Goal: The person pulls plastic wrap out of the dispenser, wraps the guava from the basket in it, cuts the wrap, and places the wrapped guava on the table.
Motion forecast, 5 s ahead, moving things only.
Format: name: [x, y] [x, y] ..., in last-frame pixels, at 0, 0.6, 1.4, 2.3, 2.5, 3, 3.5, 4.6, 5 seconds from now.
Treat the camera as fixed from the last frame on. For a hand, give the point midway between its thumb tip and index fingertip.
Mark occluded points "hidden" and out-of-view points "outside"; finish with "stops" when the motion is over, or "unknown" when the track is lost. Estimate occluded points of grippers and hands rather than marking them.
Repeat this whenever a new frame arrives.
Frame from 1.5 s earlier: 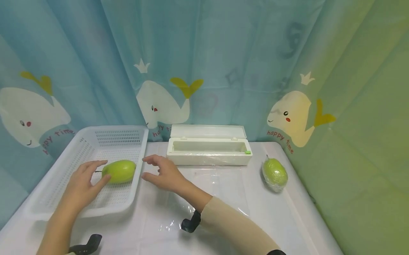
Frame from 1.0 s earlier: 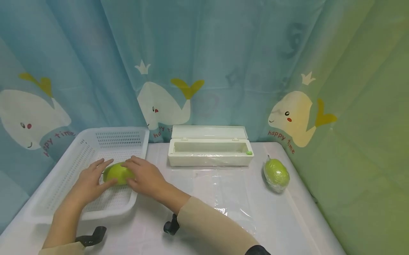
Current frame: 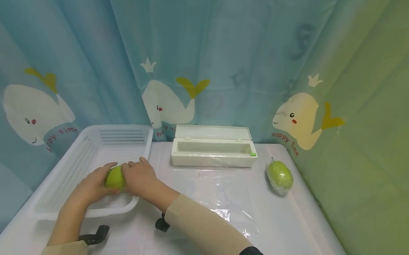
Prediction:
green guava: [118, 178] [117, 163] [160, 168] [199, 175] [207, 174] [215, 180] [216, 188] [216, 192] [216, 195]
left hand: [116, 178] [113, 166] [156, 174] [196, 179] [204, 178] [213, 184] [213, 191] [213, 194] [214, 195]
right hand: [123, 178] [123, 162] [166, 164] [207, 174] [215, 173] [222, 178] [222, 185] [220, 189] [219, 191]

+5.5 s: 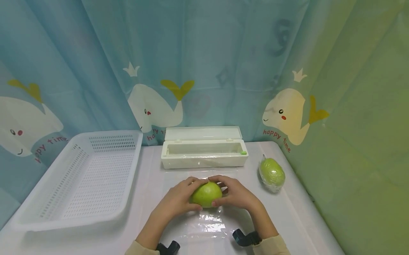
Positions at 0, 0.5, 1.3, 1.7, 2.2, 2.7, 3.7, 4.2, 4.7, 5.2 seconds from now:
clear plastic wrap sheet: [204, 212] [204, 212] [204, 212] [204, 212] [204, 210] [203, 211] [203, 211] [204, 210] [209, 200] [211, 193]
left hand: [204, 196] [202, 192] [181, 219] [171, 242] [170, 249] [166, 242] [160, 241] [176, 233] [204, 205] [214, 200]
right hand: [209, 192] [211, 191] [234, 201] [238, 228] [242, 241] [244, 240] [239, 239] [242, 228] [234, 205] [223, 188]

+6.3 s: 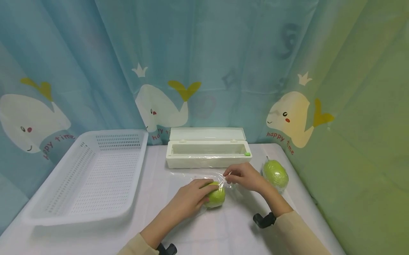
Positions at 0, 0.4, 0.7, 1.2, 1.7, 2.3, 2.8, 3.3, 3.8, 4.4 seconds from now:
clear plastic wrap sheet: [217, 186] [218, 185] [211, 185] [207, 187] [203, 189] [205, 186] stops
left hand: [214, 194] [213, 191] [211, 189] [200, 198] [186, 210] [194, 191] [199, 184] [192, 187] [202, 199] [209, 189]
right hand: [225, 178] [232, 173] [218, 192] [213, 192] [213, 192] [214, 193] [211, 195] [211, 190] stops

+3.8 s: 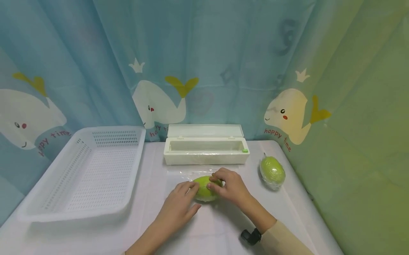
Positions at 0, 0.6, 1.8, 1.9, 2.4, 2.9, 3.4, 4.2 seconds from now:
green guava: [206, 188] [208, 189] [207, 183] [206, 183] [206, 183] [207, 181] [206, 179] [208, 176]
clear plastic wrap sheet: [203, 181] [205, 180] [207, 177] [207, 177] [207, 176] [207, 176] [206, 174] [208, 172]
left hand: [199, 195] [206, 185] [204, 174] [203, 174] [202, 173] [200, 169] [196, 168] [208, 181]
right hand: [209, 184] [209, 187] [210, 174] [207, 177] [207, 184] [206, 182] [207, 179] [207, 176]

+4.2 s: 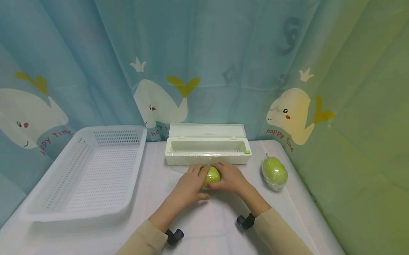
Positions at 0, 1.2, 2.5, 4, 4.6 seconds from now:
green guava: [210, 176] [209, 174] [207, 169] stops
clear plastic wrap sheet: [210, 172] [209, 169] [207, 166] stops
left hand: [210, 181] [207, 175] [205, 170] [205, 170] [187, 165]
right hand: [208, 176] [211, 171] [209, 170] [218, 165] [213, 164]

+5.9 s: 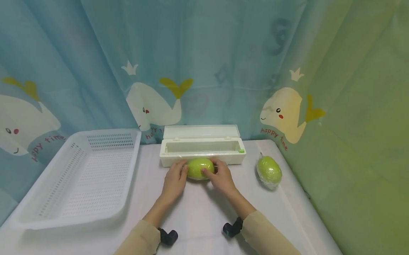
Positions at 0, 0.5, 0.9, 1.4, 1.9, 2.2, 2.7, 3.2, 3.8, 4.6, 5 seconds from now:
small green slide cutter: [242, 151] [242, 151] [242, 151] [240, 151] [239, 150] [239, 150] [228, 152] [224, 152] [215, 152] [201, 154] [166, 154]
left hand: [186, 164] [182, 167] [165, 157] [166, 156] [167, 156] stops
right hand: [205, 165] [205, 165] [209, 161] [239, 149] [240, 151] [238, 152] [227, 152] [222, 152] [214, 152] [199, 154] [165, 154]

